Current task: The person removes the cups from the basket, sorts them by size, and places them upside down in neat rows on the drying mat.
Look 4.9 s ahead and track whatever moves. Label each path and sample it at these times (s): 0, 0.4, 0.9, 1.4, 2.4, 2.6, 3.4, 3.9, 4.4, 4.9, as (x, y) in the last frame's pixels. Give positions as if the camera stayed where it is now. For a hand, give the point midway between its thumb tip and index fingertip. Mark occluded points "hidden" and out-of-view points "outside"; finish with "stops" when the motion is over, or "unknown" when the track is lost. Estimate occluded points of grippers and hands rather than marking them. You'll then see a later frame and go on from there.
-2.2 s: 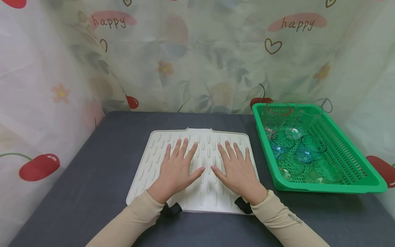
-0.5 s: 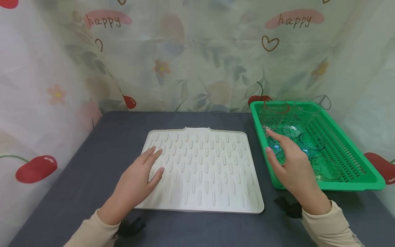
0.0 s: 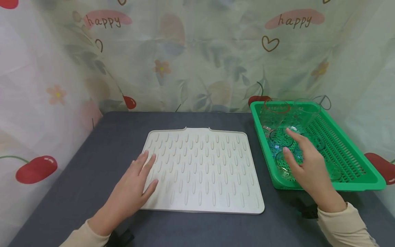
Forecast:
small green glass cup: (286, 165) (286, 165) (286, 165) (286, 165) (287, 165) (287, 166) (289, 163) (296, 149) (275, 147) (238, 165)
left hand: (158, 166) (157, 176) (158, 183) (158, 184) unknown
right hand: (282, 138) (284, 141) (282, 146) (278, 151) (274, 156) (274, 157) (279, 154) (292, 141) (274, 140) (234, 162)

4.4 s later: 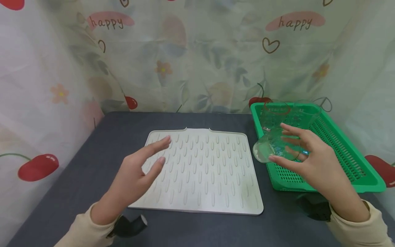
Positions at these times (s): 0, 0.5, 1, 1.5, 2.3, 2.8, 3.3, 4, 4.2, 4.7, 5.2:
small green glass cup: (273, 147) (236, 165) (225, 179) (222, 181) (217, 175) (217, 175) (214, 175) (216, 164) (217, 158) (207, 149) (188, 140)
left hand: (169, 148) (206, 165) (217, 176) (216, 179) (211, 173) (211, 173) (208, 172) (194, 164) (183, 159) (160, 160) (161, 176)
right hand: (273, 141) (233, 162) (220, 176) (216, 181) (218, 175) (216, 180) (215, 181) (223, 166) (224, 160) (212, 144) (191, 134)

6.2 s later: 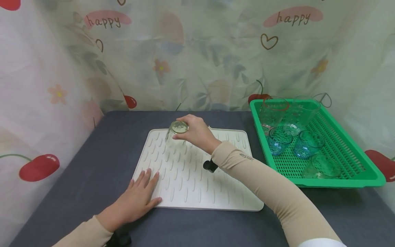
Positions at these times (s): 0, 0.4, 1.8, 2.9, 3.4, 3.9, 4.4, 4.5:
small green glass cup: (177, 134) (173, 136) (168, 137) stops
right hand: (176, 129) (171, 130) (166, 131) (166, 131) (165, 130) (165, 123) (199, 109) (211, 108)

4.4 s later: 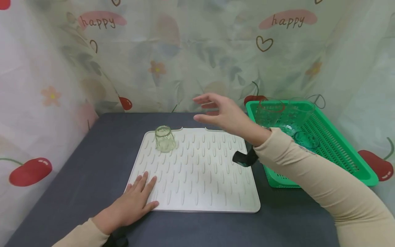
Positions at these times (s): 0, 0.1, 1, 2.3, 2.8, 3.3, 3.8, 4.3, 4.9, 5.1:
small green glass cup: (317, 168) (317, 168) (317, 168) (317, 168) (317, 167) (318, 156) (305, 147) (259, 158) (224, 178) (221, 180)
right hand: (195, 111) (208, 110) (323, 126) (308, 162) (308, 163) (312, 151) (300, 144) (258, 157) (221, 176) (217, 178)

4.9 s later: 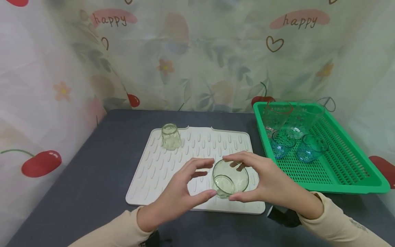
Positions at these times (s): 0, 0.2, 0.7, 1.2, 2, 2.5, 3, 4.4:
small green glass cup: (230, 178) (226, 180) (223, 178) (219, 178) (217, 178) (217, 178) (216, 177) (217, 166)
left hand: (215, 175) (218, 177) (218, 177) (213, 174) (210, 174) (210, 173) (208, 173) (184, 162)
right hand: (226, 176) (222, 177) (219, 178) (220, 176) (219, 179) (217, 181) (215, 184) (228, 159)

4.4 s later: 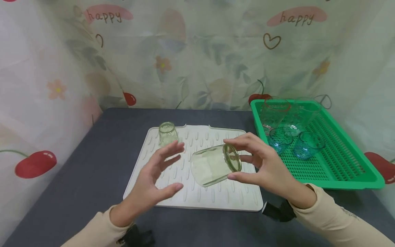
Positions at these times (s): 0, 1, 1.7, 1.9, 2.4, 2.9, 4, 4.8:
small green glass cup: (215, 165) (200, 134) (196, 134) (195, 134) (194, 134) (191, 135) stops
left hand: (182, 161) (160, 173) (165, 181) stops
right hand: (226, 158) (201, 128) (195, 128) (193, 128) (192, 128) (188, 128) (185, 130) (185, 130)

